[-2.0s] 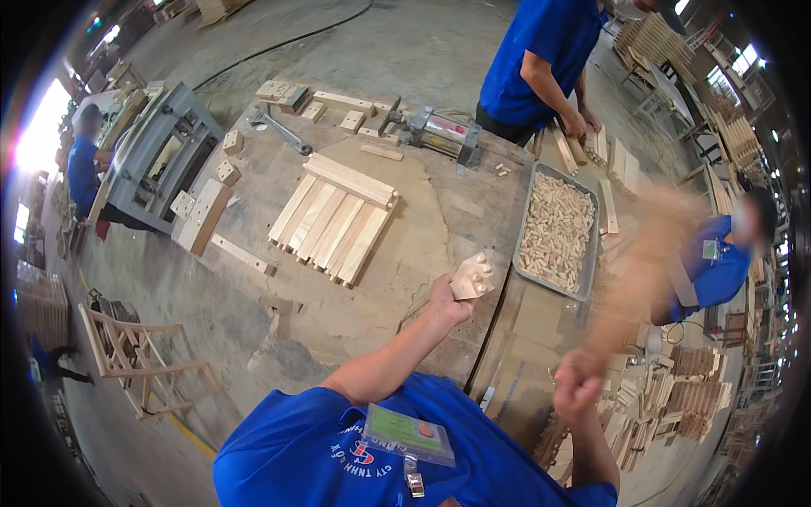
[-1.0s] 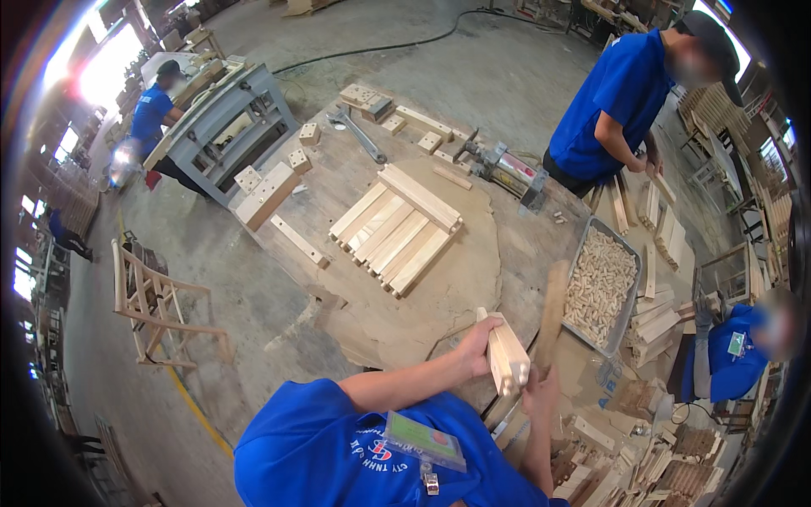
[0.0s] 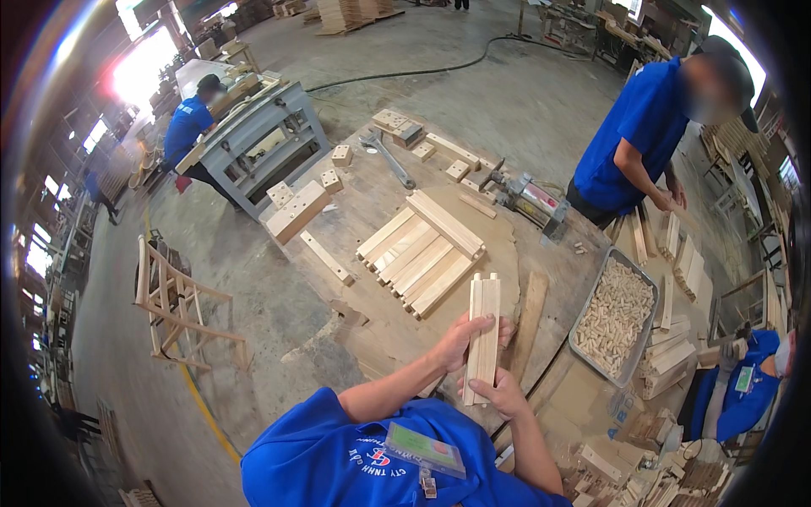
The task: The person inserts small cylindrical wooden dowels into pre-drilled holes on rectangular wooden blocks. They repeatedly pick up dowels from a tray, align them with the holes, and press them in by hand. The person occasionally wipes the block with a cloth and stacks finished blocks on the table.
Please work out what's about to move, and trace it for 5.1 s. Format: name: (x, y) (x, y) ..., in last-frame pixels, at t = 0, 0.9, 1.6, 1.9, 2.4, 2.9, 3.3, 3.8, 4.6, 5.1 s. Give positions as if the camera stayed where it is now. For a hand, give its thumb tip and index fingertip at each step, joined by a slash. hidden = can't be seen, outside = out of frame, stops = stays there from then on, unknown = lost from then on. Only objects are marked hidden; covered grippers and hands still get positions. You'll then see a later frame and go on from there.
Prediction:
pair of drilled wooden blocks: (482, 340) (418, 235) (431, 252) (430, 233) stops
pair of drilled wooden blocks: hidden hidden hidden hidden hidden hidden hidden (677, 376) (669, 365) (671, 360)
left hand: (490, 318)/(499, 310) (427, 222)/(407, 234) (429, 238)/(399, 240) (437, 232)/(419, 234) (454, 290)/(448, 285) (473, 314)/(466, 308) (469, 321)/(463, 314) (458, 331)/(458, 326) stops
right hand: (470, 382)/(467, 372) (479, 370)/(488, 358) (483, 392)/(485, 382) (489, 377)/(494, 363) (591, 368)/(600, 357) (573, 371)/(582, 361) (569, 373)/(579, 365) (595, 368)/(604, 364) (639, 369)/(662, 359) (651, 367)/(663, 362)

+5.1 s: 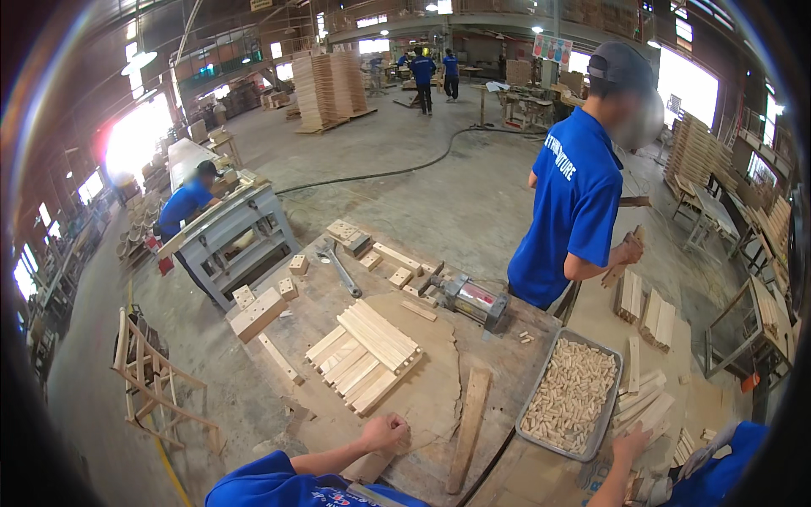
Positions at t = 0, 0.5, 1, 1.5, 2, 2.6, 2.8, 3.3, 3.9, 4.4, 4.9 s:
pair of drilled wooden blocks: (646, 421) (627, 439) (468, 466) (460, 446) (449, 449) (440, 442) (442, 441) (441, 435) (440, 447) (436, 447) (405, 418)
left hand: (409, 425)/(405, 426) (430, 430)/(427, 421) (469, 480)/(486, 453) (466, 468)/(472, 431) (454, 474)/(458, 445) (438, 465)/(439, 438) (441, 463)/(439, 437) (431, 450)/(435, 423) (422, 460)/(435, 428) (435, 459)/(443, 432) (414, 368)/(430, 371)
right hand: (626, 432)/(640, 423) (620, 466)/(632, 457) (509, 482)/(509, 466) (485, 441)/(498, 425) (448, 460)/(467, 436) (432, 454)/(453, 430) (434, 452)/(455, 429) (435, 445)/(459, 425) (428, 458)/(451, 437) (430, 459)/(454, 439) (421, 463)/(413, 456)

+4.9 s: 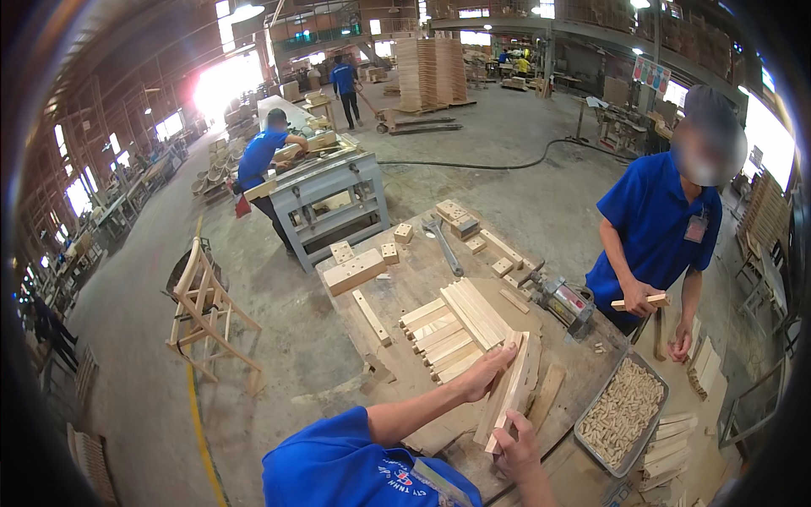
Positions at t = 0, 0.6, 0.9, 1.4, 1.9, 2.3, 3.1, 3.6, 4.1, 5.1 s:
pair of drilled wooden blocks: (509, 390) (525, 414) (504, 432) (516, 432) (499, 424) (491, 425) (502, 433) (492, 435) (488, 442) (503, 430)
left hand: (514, 349)/(523, 356) (525, 430)/(532, 404) (504, 446)/(513, 428) (519, 452)/(528, 430) (503, 442)/(507, 426) (496, 441)/(499, 424) (502, 449)/(509, 428) (494, 452)/(507, 431) (485, 454)/(508, 434) (504, 444)/(508, 424)
right hand: (493, 441)/(494, 432) (489, 435)/(509, 417) (481, 445)/(491, 431) (483, 444)/(497, 425) (487, 448)/(495, 433) (612, 435)/(623, 430) (592, 433)/(591, 431) (528, 439)/(533, 434) (526, 446)/(531, 445) (601, 440)/(604, 441)

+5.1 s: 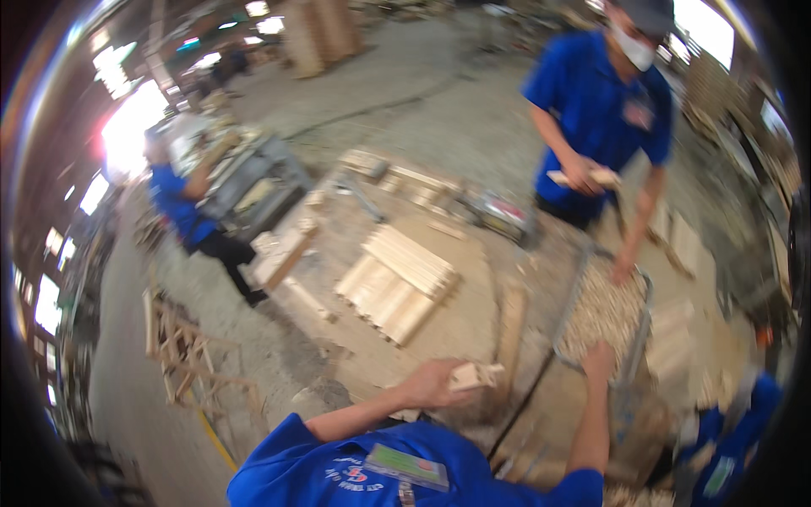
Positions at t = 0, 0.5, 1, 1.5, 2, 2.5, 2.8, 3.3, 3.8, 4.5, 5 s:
pair of drilled wooden blocks: (469, 378) (466, 368) (455, 376) (449, 381) (464, 385) (463, 388) (459, 378) (460, 379) (466, 383) (469, 393) (468, 386)
small wooden dowel: hidden (568, 338) (491, 372) (487, 370) (495, 375) (489, 375) hidden hidden hidden hidden hidden
small wooden dowel: hidden hidden hidden hidden hidden hidden hidden hidden (526, 356) (492, 385) hidden
left hand: (474, 393)/(473, 370) (472, 383)/(473, 359) (466, 388)/(468, 359) (456, 392)/(468, 361) (472, 398)/(481, 368) (464, 398)/(478, 370) (472, 391)/(474, 366) (470, 391)/(471, 366) (472, 397)/(477, 369) (476, 407)/(487, 380) (472, 398)/(481, 370)
right hand: (591, 349)/(594, 349) (570, 341)/(569, 336) (493, 376)/(496, 368) (488, 380)/(495, 376) (499, 374)/(502, 371) (497, 375)/(500, 374) (552, 333)/(547, 331) (563, 341)/(572, 343) (528, 363)/(532, 351) (492, 390)/(496, 382) (572, 332)/(574, 326)

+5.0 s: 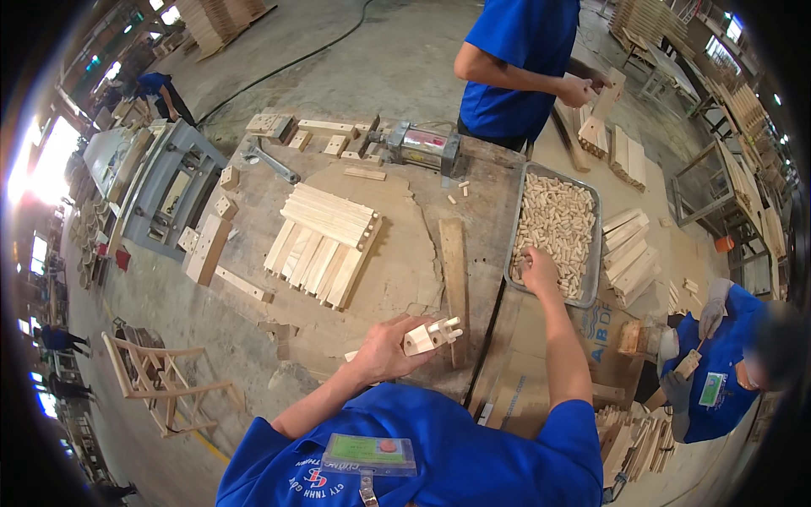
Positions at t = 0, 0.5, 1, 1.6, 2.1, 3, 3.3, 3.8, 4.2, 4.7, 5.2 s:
long flat wooden beating stick: (455, 289) (455, 289) (455, 289) (455, 289) (456, 288) (467, 299) (550, 245) (507, 272) (475, 281) (442, 296) (442, 296)
pair of drilled wooden blocks: (422, 338) (420, 332) (416, 332) (419, 332) (423, 309) (428, 311) (428, 310) (430, 307) (413, 301) (444, 336) (437, 323)
small wooden dowel: hidden (523, 260) (439, 329) (438, 333) hidden hidden hidden hidden hidden hidden hidden
left hand: (430, 352)/(432, 319) (429, 344)/(430, 313) (431, 343)/(430, 312) (433, 344)/(432, 309) (441, 320)/(435, 293) (443, 324)/(439, 294) (443, 322)/(438, 294) (444, 321)/(441, 293) (417, 284)/(419, 277) (431, 298)/(449, 309) (407, 328)/(413, 319)
right hand: (524, 257)/(525, 250) (525, 257)/(524, 249) (441, 330)/(445, 324) (438, 337)/(445, 326) (453, 320)/(472, 294) (511, 377)/(522, 340) (516, 385)/(533, 341) (506, 343)/(510, 328) (470, 325)/(490, 298) (429, 361)/(439, 326) (423, 340)/(430, 317)

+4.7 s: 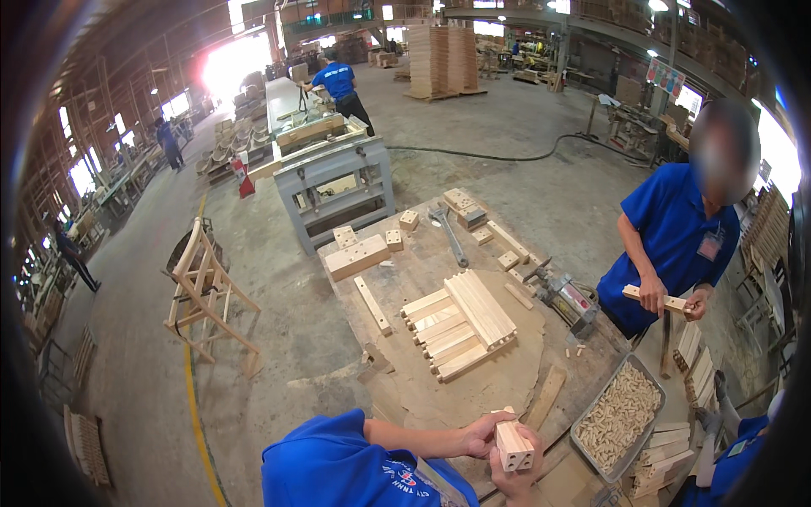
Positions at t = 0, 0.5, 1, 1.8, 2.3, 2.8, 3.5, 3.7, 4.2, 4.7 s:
pair of drilled wooden blocks: (512, 444) (510, 433) (517, 419) (515, 424) (517, 427) (508, 432) (513, 445) (518, 449) (523, 448) (528, 437)
small wooden dowel: hidden hidden hidden hidden hidden hidden (559, 446) (542, 443) (539, 443) (544, 432)
left hand: (518, 413)/(524, 428) (490, 424)/(489, 421) (521, 436)/(530, 413) (522, 440)/(532, 415) (521, 443)/(533, 418) (516, 448)/(525, 427) (512, 458)/(530, 436) (515, 460)/(535, 438) (519, 460)/(539, 438) (525, 451)/(538, 425)
right hand: (493, 454)/(520, 433) (492, 439)/(509, 426) (562, 432)/(577, 417) (602, 427)/(611, 420) (612, 430)/(614, 425) (618, 433)/(614, 430) (558, 445)/(559, 444) (538, 446)/(544, 443) (537, 445)/(542, 442) (559, 445)/(552, 440)

